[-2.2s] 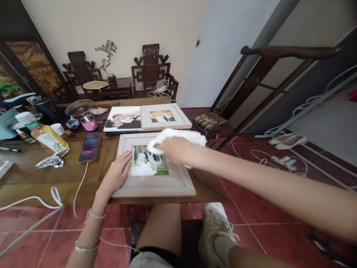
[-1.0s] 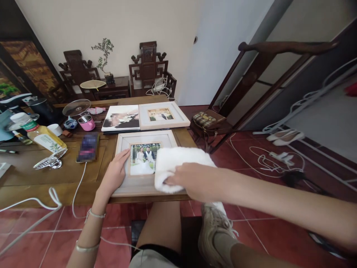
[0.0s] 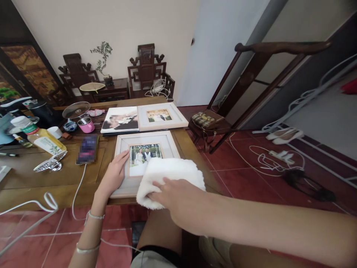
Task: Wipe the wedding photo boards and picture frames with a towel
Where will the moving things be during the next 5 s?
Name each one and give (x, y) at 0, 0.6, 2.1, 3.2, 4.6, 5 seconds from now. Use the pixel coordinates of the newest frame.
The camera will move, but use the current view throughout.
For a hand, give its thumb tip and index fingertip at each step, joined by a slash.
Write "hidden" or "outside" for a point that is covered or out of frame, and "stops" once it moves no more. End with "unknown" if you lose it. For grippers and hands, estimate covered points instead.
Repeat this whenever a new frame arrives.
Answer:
white fluffy towel: (170, 179) (166, 149) (149, 147) (145, 135) (138, 135) (173, 137)
left hand: (124, 163)/(132, 154) (125, 163)/(133, 155) (124, 163)/(132, 154) (123, 159)/(125, 146) (128, 161)/(132, 154) (128, 161)/(132, 154)
right hand: (175, 209)/(150, 199) (170, 168)/(149, 161) (153, 164)/(135, 159) (146, 153)/(129, 150) (143, 145)/(129, 144) (177, 147)/(160, 148)

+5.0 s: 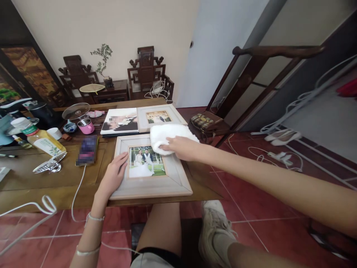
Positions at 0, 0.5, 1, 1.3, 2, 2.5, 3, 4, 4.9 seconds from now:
white fluffy towel: (172, 138) (175, 159) (174, 148) (180, 174) (169, 155) (162, 143) (163, 175) (152, 182) (152, 181)
left hand: (127, 162)/(132, 155) (121, 165)/(131, 155) stops
right hand: (177, 149)/(159, 149) (181, 175)/(159, 170) (174, 164)/(158, 159) (178, 198)/(159, 187) (172, 175)/(151, 169) (168, 159)/(149, 153) (168, 196)/(144, 192) (159, 198)/(135, 201) (153, 203)/(136, 203)

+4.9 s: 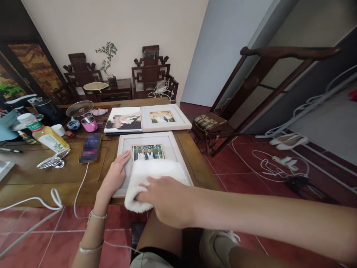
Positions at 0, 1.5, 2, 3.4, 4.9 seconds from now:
white fluffy towel: (156, 181) (146, 141) (163, 167) (181, 162) (178, 153)
left hand: (124, 164)/(133, 155) (125, 159)/(127, 146) (129, 161)/(129, 148) (129, 162)/(135, 155) (126, 162)/(124, 160)
right hand: (157, 203)/(139, 202) (145, 157)/(131, 153) (166, 192)/(149, 191) (181, 177)/(171, 181) (193, 171)/(168, 169)

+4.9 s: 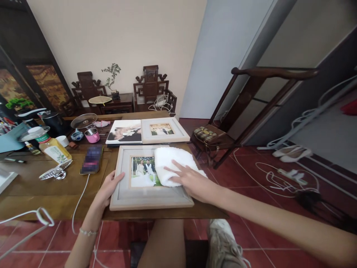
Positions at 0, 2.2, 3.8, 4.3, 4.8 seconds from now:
white fluffy towel: (177, 165) (192, 190) stops
picture frame with green garden wedding photo: (148, 173) hidden hidden (160, 129) (164, 129)
picture frame with golden-toned wedding photo: (162, 130) (166, 120) (129, 189) (124, 187) (123, 186)
left hand: (126, 173)/(125, 171) (154, 129)/(152, 127) (96, 226)/(95, 212) (92, 225)/(90, 211) (93, 222)/(89, 206)

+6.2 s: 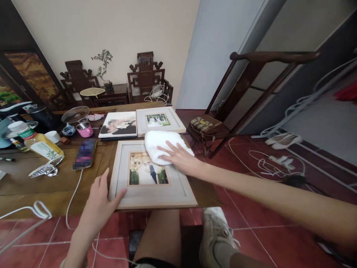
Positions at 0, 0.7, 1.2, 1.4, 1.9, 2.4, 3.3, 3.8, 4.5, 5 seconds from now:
white fluffy towel: (167, 147) (165, 144) (171, 155) (177, 184) (167, 139) (177, 178) (174, 188) (170, 139) (166, 134) (173, 190)
left hand: (124, 186)/(113, 169) (121, 176)/(130, 163) (123, 174)/(131, 161) (125, 173)/(131, 161) (127, 172)/(132, 161) (125, 167)/(132, 161) (128, 168)/(131, 158) stops
right hand: (179, 159)/(158, 158) (173, 158)/(155, 154) (176, 168)/(155, 162) (192, 219)/(157, 205) (175, 153)/(156, 148) (189, 201)/(163, 202) (185, 222)/(151, 210) (177, 153)/(157, 149) (172, 149)/(153, 146) (190, 228)/(154, 212)

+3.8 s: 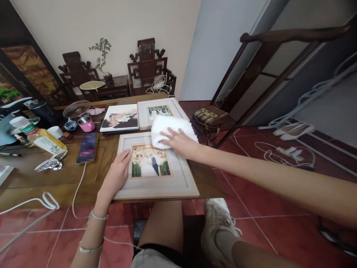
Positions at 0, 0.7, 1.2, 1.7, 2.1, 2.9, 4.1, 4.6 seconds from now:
white fluffy towel: (172, 131) (168, 126) (175, 182) (167, 130) (167, 183) (164, 167) (158, 163) (146, 152)
left hand: (129, 162)/(134, 152) (129, 162)/(134, 153) (131, 162)/(135, 152) (132, 162)/(134, 152) (131, 162)/(134, 151) (128, 163)/(134, 152) (125, 165)/(133, 152) (126, 158)/(128, 146)
right hand: (180, 145)/(159, 142) (174, 141)/(155, 138) (192, 218)/(156, 204) (173, 143)/(152, 139) (182, 221)/(145, 204) (171, 192)/(145, 184) (160, 185)/(138, 179) (144, 174)/(130, 172)

